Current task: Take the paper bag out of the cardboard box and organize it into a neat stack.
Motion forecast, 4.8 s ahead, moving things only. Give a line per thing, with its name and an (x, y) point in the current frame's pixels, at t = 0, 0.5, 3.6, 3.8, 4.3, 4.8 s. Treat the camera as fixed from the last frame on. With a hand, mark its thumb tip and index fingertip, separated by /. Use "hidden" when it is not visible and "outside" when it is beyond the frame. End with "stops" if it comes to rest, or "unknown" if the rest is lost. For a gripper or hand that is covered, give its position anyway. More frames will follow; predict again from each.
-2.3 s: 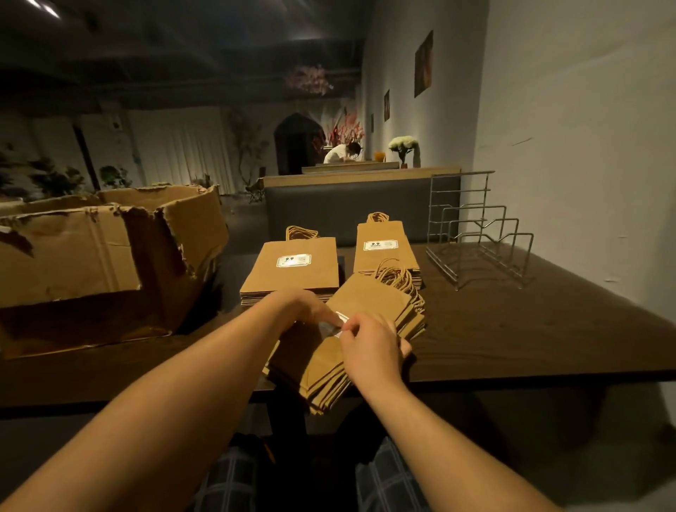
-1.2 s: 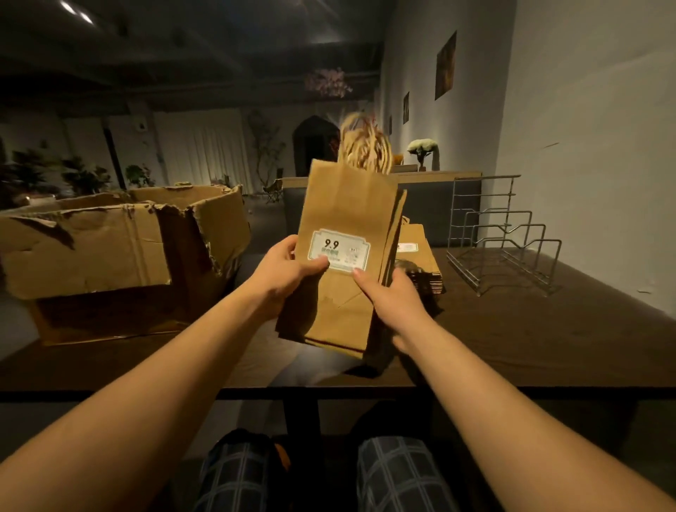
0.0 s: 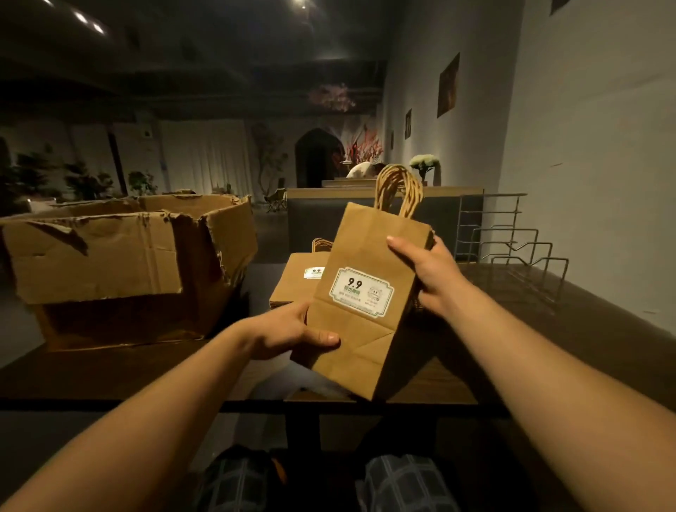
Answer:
stack of narrow brown paper bags: (364, 296) (371, 335) hidden (384, 349) stops
bunch of wide brown paper bags: hidden hidden (175, 256) (170, 233) (193, 119) (274, 125)
left hand: (336, 341)/(345, 319) (317, 330)/(305, 315) (141, 231)/(157, 236) (135, 214)/(137, 215) (132, 100)/(121, 65) (247, 149)/(283, 171)
right hand: (385, 242)/(402, 235) (427, 325)/(433, 331) (198, 223)/(185, 221) (189, 208)/(181, 202) (218, 112)/(224, 98) (319, 144)/(325, 139)

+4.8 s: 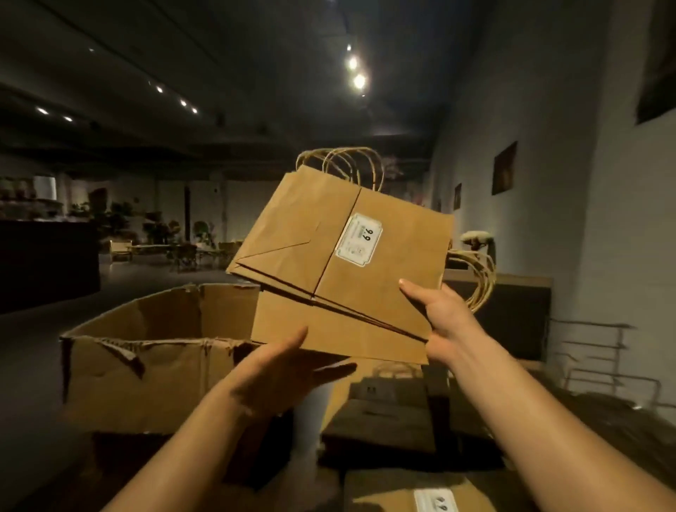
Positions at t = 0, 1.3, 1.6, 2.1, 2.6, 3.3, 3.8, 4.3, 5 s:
bunch of wide brown paper bags: (349, 259) (409, 483) (402, 497) (391, 511) (376, 510) (383, 502) outside (408, 505) outside
left hand: (329, 323)/(360, 330) outside outside outside outside outside outside/(343, 506) (324, 501)/(346, 504) (310, 493)/(343, 498)
right hand: (397, 285)/(401, 275) (490, 494)/(491, 475) (477, 502)/(477, 488) (463, 501)/(470, 501) outside (491, 400)/(494, 400) (445, 454)/(453, 459) (528, 431)/(523, 427) (442, 493)/(445, 473)

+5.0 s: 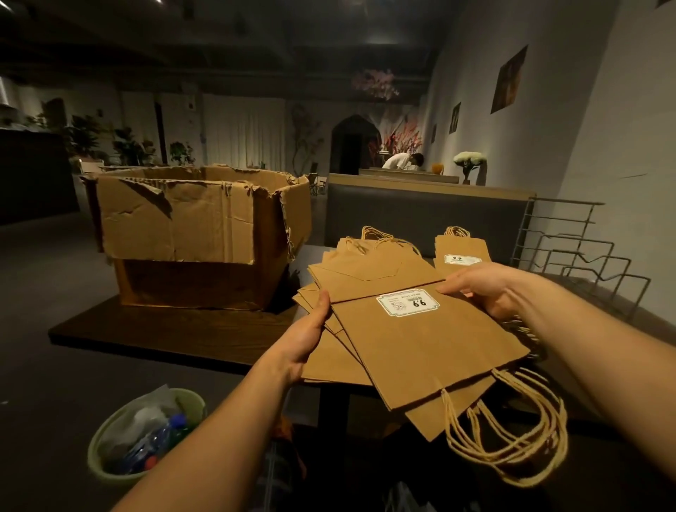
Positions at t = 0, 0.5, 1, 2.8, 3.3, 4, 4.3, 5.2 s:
bunch of wide brown paper bags: (401, 322) (408, 304) (414, 321) (461, 319) (442, 273) (417, 213) (407, 243) (403, 213)
left hand: (330, 291)/(354, 305) (344, 312)/(356, 313) (345, 306)/(357, 301) (387, 309)/(419, 303) unknown
right hand: (434, 295)/(436, 293) (497, 254)/(490, 255) (460, 282)/(455, 286) (505, 274)/(491, 275) unknown

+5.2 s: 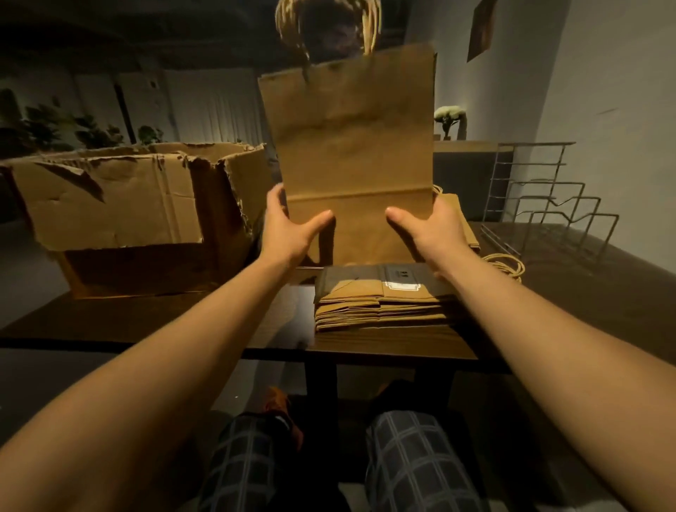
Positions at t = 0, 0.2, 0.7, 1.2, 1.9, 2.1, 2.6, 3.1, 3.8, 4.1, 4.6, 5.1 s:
bunch of wide brown paper bags: (354, 169) (332, 128) (349, 166) (370, 191) (381, 182) (386, 183) (398, 194) (380, 195) (398, 196) (399, 197) stops
left hand: (330, 213)/(293, 187) (384, 174)/(343, 133) (304, 187)/(302, 165) (319, 206)/(315, 195) (324, 172)/(328, 176) (330, 170)/(342, 175) (346, 176)/(353, 176) (340, 172)/(348, 173) (343, 172)/(348, 179) (340, 175)/(344, 184) (339, 177)/(340, 187) (342, 180)/(345, 183)
right hand: (388, 205)/(406, 198) (373, 195)/(383, 188) (345, 231)/(350, 201) (424, 197)/(434, 190) (430, 167)/(427, 162) (432, 163)/(430, 159) (440, 180)/(435, 178) (499, 163)/(487, 169) (433, 181)/(431, 180) (434, 177)/(434, 173) (430, 176)/(434, 168) (443, 173)/(438, 174)

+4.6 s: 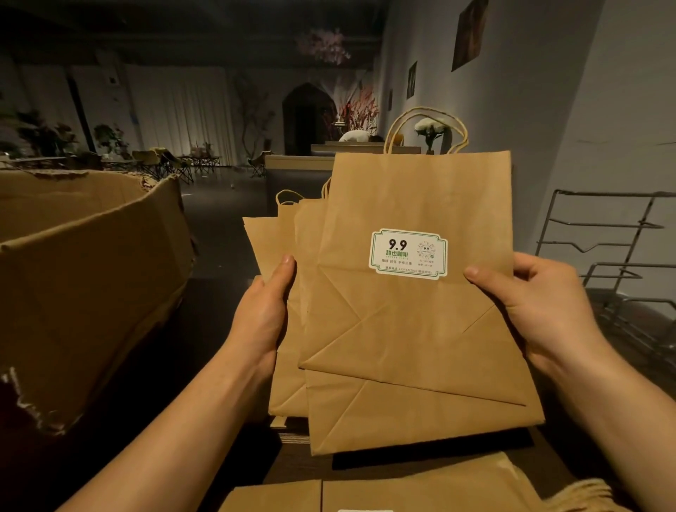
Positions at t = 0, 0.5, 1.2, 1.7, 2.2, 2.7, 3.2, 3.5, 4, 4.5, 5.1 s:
bunch of wide brown paper bags: (407, 301) (408, 301) (406, 294) (418, 277) (405, 294) (396, 285) (397, 326) (406, 304) (415, 267) (403, 156) (320, 279)
left hand: (294, 255)/(298, 262) (300, 261)/(307, 258) (296, 252)/(303, 248) (290, 251)/(295, 247) (298, 243)/(306, 238) (288, 246)/(301, 244) (327, 268)/(327, 259) (295, 245)/(314, 246) (299, 225)/(328, 238) (303, 210)/(299, 179) (287, 326)/(258, 281)
right hand: (464, 266)/(473, 251) (486, 256)/(469, 251) (474, 265)/(457, 251) (499, 243)/(488, 227) (491, 253)/(472, 236) (566, 230)/(535, 222) (461, 280)/(444, 275) (484, 268)/(469, 261) (502, 246)/(495, 228) (491, 164)/(494, 142) (375, 281)/(391, 254)

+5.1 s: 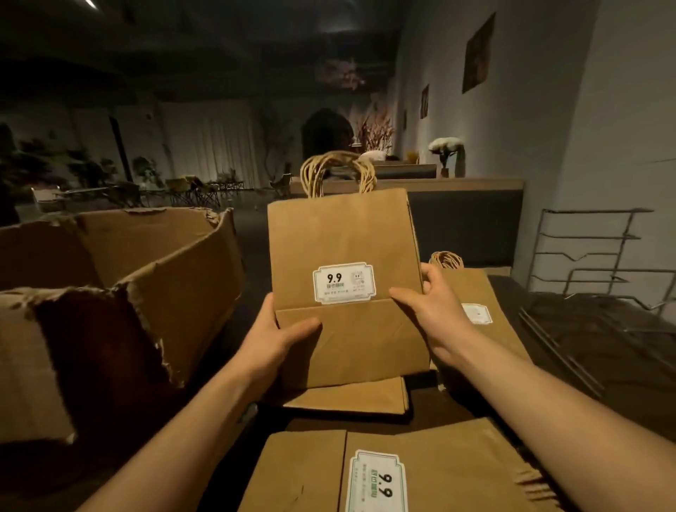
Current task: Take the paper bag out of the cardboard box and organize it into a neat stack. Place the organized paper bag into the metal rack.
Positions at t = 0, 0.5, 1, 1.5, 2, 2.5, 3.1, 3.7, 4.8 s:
bunch of wide brown paper bags: (346, 287) (337, 325) (327, 333) (335, 260) (332, 303) (342, 244) (655, 119) (642, 166) (639, 248)
stack of wide brown paper bags: (343, 396) (343, 396) (316, 407) (312, 282) (314, 301) (345, 244) outside outside outside
left hand: (324, 321)/(299, 290) (313, 314)/(289, 325) (297, 331)/(291, 346) (299, 282)/(269, 257) (309, 339)/(283, 306) (325, 296)/(289, 264) (598, 185)/(550, 151) (604, 215)/(556, 186) (605, 274)/(562, 249)
right hand: (388, 288)/(401, 267) (367, 307)/(368, 308) (352, 336)/(367, 336) (362, 262)/(388, 263) (355, 321)/(369, 320) (373, 266)/(397, 270) outside outside/(668, 181) outside

